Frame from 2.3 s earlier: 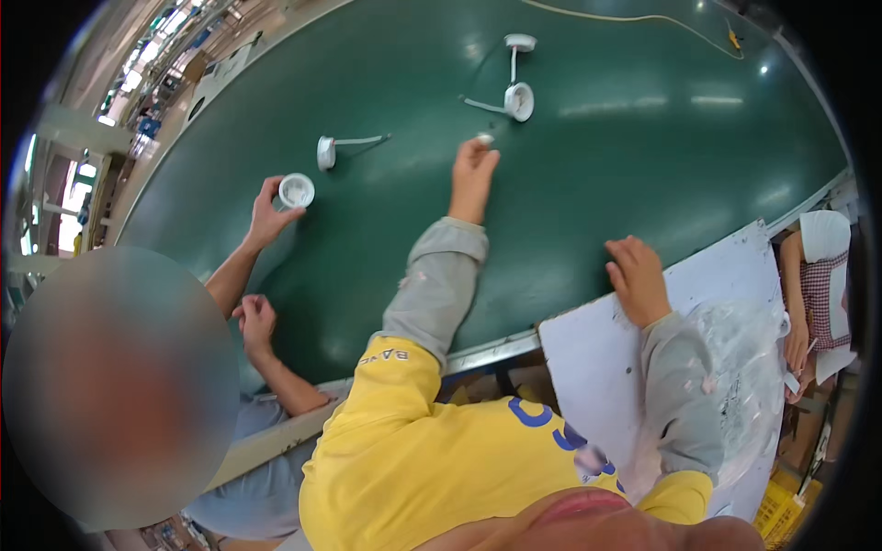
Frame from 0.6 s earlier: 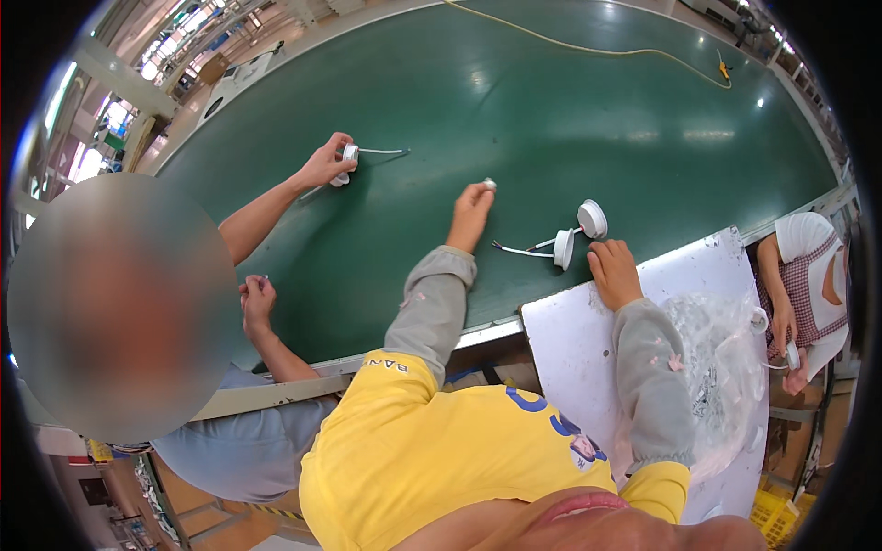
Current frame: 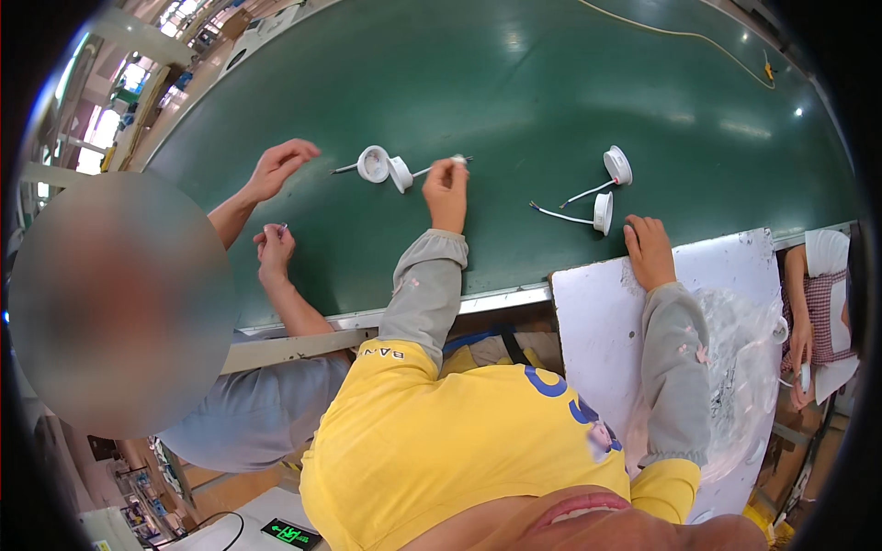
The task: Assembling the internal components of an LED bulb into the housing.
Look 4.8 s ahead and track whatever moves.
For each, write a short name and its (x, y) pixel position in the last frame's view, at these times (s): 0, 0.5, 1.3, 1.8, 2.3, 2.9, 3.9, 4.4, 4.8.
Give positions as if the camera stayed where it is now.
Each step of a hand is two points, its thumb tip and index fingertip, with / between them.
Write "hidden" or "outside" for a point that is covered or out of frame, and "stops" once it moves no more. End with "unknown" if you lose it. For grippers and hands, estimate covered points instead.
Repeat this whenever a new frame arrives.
white LED housing with wire: (400, 174) (395, 171) (634, 180) stops
white LED housing with wire: (373, 164) (375, 149) (524, 149) (730, 427) (726, 436) (711, 448) (709, 411) (710, 392) (684, 412)
left hand: (467, 168)/(467, 166) (381, 145)/(368, 133) (512, 135)/(515, 124) (749, 418)/(749, 422) (711, 451)/(736, 424) (703, 445)/(724, 425) (710, 411)/(715, 407) (718, 370)/(716, 380) (696, 398)/(694, 404)
right hand: (630, 230)/(631, 221) (626, 234)/(628, 228) (637, 385)/(639, 374) (689, 438)/(712, 425) (696, 434)/(705, 428) (692, 466)/(705, 466) (683, 443)/(710, 436) (726, 422)/(731, 413) (704, 393)/(705, 397)

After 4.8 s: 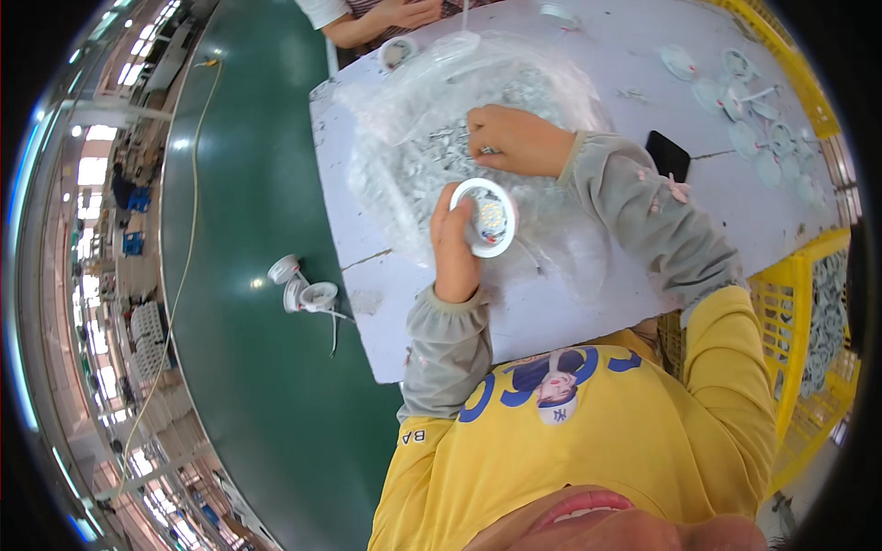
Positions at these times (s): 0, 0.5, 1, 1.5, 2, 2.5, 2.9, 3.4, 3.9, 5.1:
white LED housing with wire: (484, 218) (476, 203) (493, 210) (511, 209) (511, 212) (520, 203) (490, 212) (482, 199) (492, 218) (535, 215)
small white plastic clip: (487, 150) (555, 149) (551, 139) (548, 131) (552, 128) (568, 152) (543, 165) (539, 161) (536, 158) (547, 169)
left hand: (466, 199)/(479, 193) (467, 182)/(474, 174) (485, 191)/(494, 178) (513, 199)/(512, 186) (515, 204)/(513, 191) (521, 197)/(522, 179) (496, 204)/(498, 186) (486, 192)/(482, 176) (500, 214)/(496, 196) (538, 204)/(528, 187)
right hand: (480, 159)/(486, 153) (569, 142)/(554, 145) (568, 157)/(565, 149) (560, 139)/(554, 125) (569, 145)/(558, 125) (577, 149)/(566, 148) (551, 165)/(542, 163) (547, 154)/(542, 151) (543, 165)/(538, 160) (554, 177)/(552, 165)

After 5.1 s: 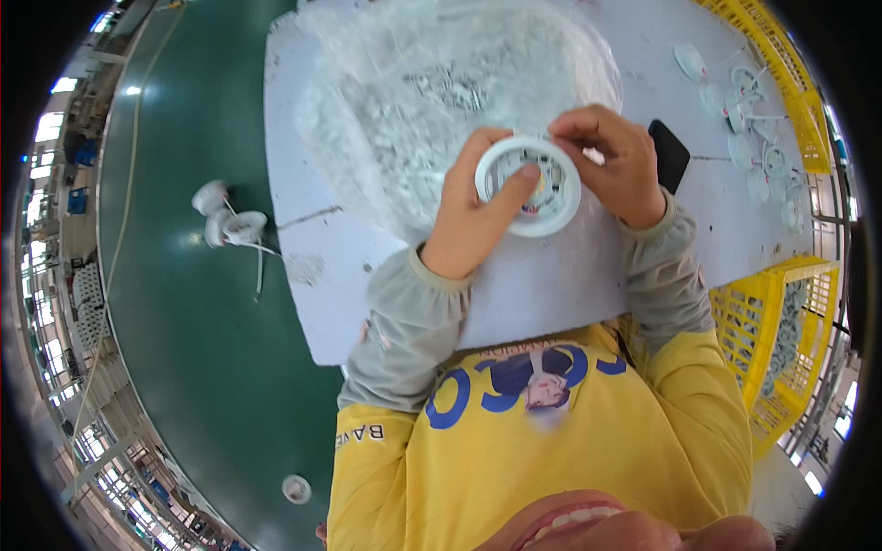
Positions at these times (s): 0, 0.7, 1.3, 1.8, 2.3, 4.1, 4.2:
white LED housing with wire: (528, 186) (537, 202) (533, 209) (536, 214) (537, 216) (532, 214) (547, 206)
small white plastic clip: (549, 135) (532, 151) (530, 155) hidden hidden hidden hidden
left hand: (535, 173)/(522, 152) (541, 189)/(528, 162) (544, 201)/(532, 181) (542, 204)/(534, 185) (515, 181)/(532, 189) (514, 173)/(525, 192) (522, 178)/(527, 176)
right hand: (555, 146)/(556, 131) (556, 159)/(551, 144) (578, 190)/(556, 141) (558, 204)/(539, 158) (547, 198)/(535, 163) (543, 200)/(532, 166) (551, 194)/(543, 155)

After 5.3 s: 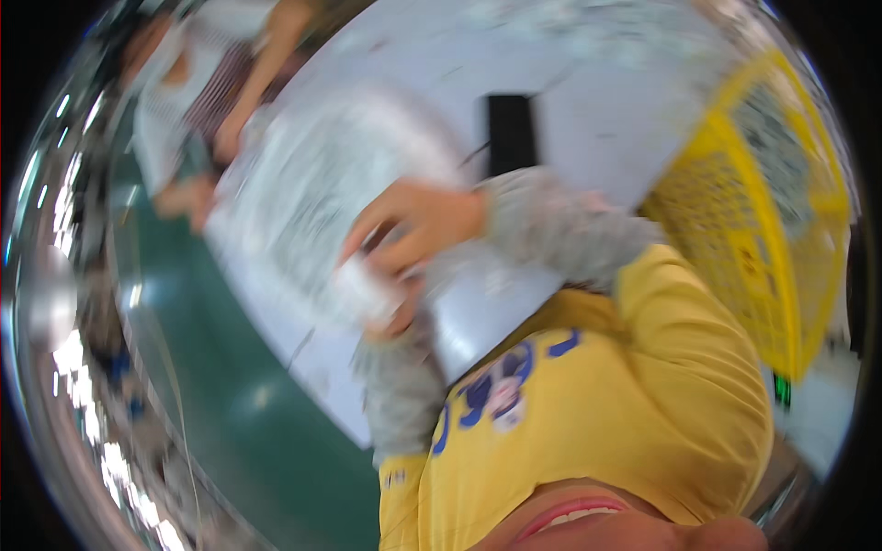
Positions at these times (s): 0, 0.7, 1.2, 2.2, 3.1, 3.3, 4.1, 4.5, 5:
white LED housing with wire: (369, 291) (380, 285) (360, 280) (376, 280) (350, 274) (357, 265) hidden hidden hidden
left hand: (388, 258)/(377, 227) (390, 253)/(397, 236) (326, 271)/(367, 237) (354, 248)/(380, 236) (345, 262)/(346, 240) (345, 266)/(340, 241) (307, 274)/(316, 267) (315, 507)/(311, 511) outside
right hand: (380, 264)/(361, 260) (388, 263)/(365, 249) (383, 296)/(364, 256) (380, 258)/(372, 248) (389, 271)/(378, 248) (411, 258)/(411, 256) outside/(464, 1) (333, 29)/(328, 30) outside

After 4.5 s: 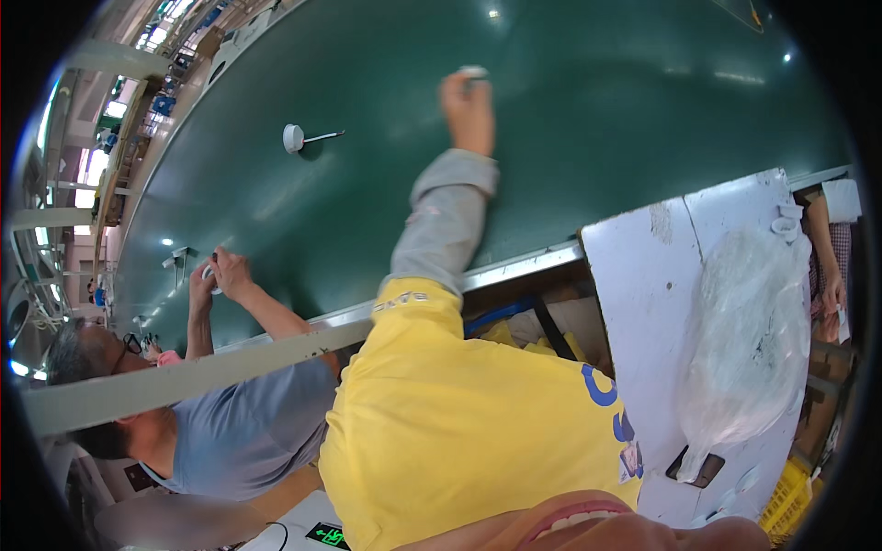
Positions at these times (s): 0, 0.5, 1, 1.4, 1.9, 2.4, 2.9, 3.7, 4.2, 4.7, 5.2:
white LED housing with wire: (292, 138) (289, 145) (348, 85) (727, 122) (759, 400) (751, 410) (748, 408) (770, 395) (753, 387) (743, 399) (731, 403)
small white plastic clip: hidden hidden hidden hidden hidden (764, 367) (758, 406) (759, 408) (759, 410) (753, 411) hidden
left hand: (477, 87)/(470, 77) (304, 140)/(278, 151) (357, 90)/(344, 88) (649, 79)/(667, 74) (768, 332)/(773, 329) (727, 400)/(760, 372) (761, 370)/(760, 380) (751, 396)/(767, 361) (754, 338)/(749, 361) (740, 391)/(739, 386) (733, 397)/(733, 397)
right hand: (809, 386)/(810, 377) (782, 482)/(786, 479) (760, 360)/(764, 353) (740, 343)/(748, 332) (738, 332)/(741, 325) (763, 377)/(765, 371) (753, 412)/(758, 400) (763, 383)/(770, 374) (757, 420)/(765, 410) (748, 419)/(756, 417) (735, 406)/(738, 408)

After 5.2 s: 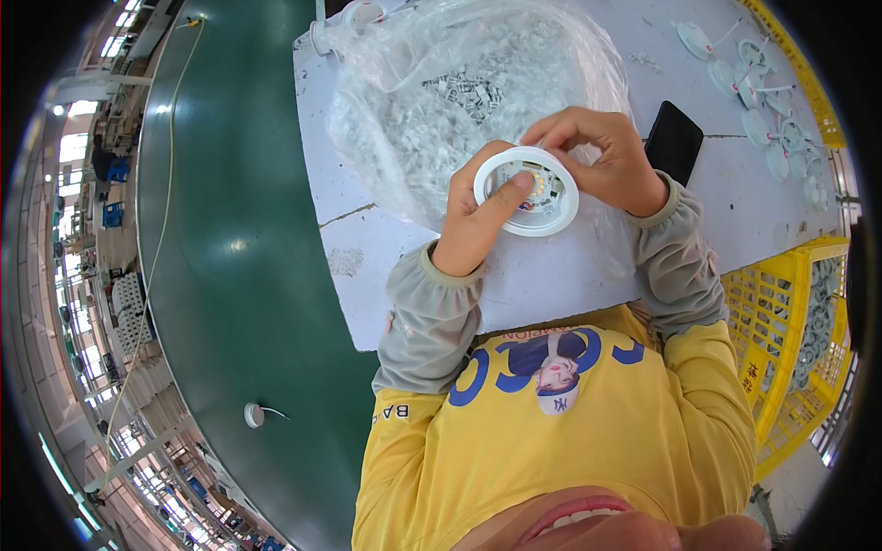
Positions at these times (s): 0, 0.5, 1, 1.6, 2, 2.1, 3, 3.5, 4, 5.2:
white LED housing with wire: (525, 191) (533, 189) (537, 184) (544, 187) (544, 186) (544, 185) (544, 183) (542, 181) (527, 182) (503, 152)
left hand: (526, 173)/(532, 164) (535, 176)/(543, 165) (535, 166)/(538, 168) (543, 168)/(535, 156) (540, 169)/(534, 154) (540, 169)/(534, 155) (540, 168)/(537, 154) (539, 167)/(533, 149) (532, 165)/(528, 148) (506, 177)/(471, 130)
right hand: (550, 152)/(553, 144) (540, 144)/(518, 137) (557, 150)/(539, 132) (564, 155)/(553, 127) (566, 151)/(554, 127) (572, 152)/(556, 124) (553, 174)/(543, 141) (550, 169)/(547, 134) (562, 140)/(526, 138) (530, 186)/(519, 134)

